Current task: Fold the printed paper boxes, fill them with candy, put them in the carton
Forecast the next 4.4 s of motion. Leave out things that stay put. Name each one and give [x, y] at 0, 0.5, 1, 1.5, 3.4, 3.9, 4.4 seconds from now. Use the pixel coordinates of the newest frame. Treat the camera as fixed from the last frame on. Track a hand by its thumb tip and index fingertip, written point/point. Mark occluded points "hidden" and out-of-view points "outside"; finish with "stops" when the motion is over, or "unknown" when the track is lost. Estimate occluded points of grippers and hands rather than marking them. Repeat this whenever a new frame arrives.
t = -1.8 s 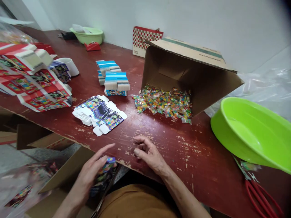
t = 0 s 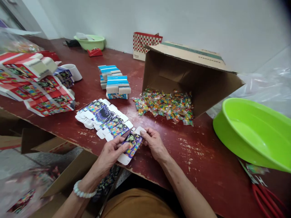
purple printed paper box: [132, 145] [135, 154] [144, 149] [144, 159] [135, 166] [133, 168] [138, 167]
left hand: [131, 144]/[129, 143] [143, 156]/[143, 155] [145, 149]/[135, 133] [145, 152]/[141, 146] [139, 145]/[151, 145] [135, 146]/[148, 145] [141, 146]/[147, 141]
right hand: [140, 131]/[140, 133] [141, 149]/[140, 133] [149, 139]/[150, 135] [148, 145]/[147, 145] [142, 153]/[144, 148] [140, 153]/[145, 150] unknown

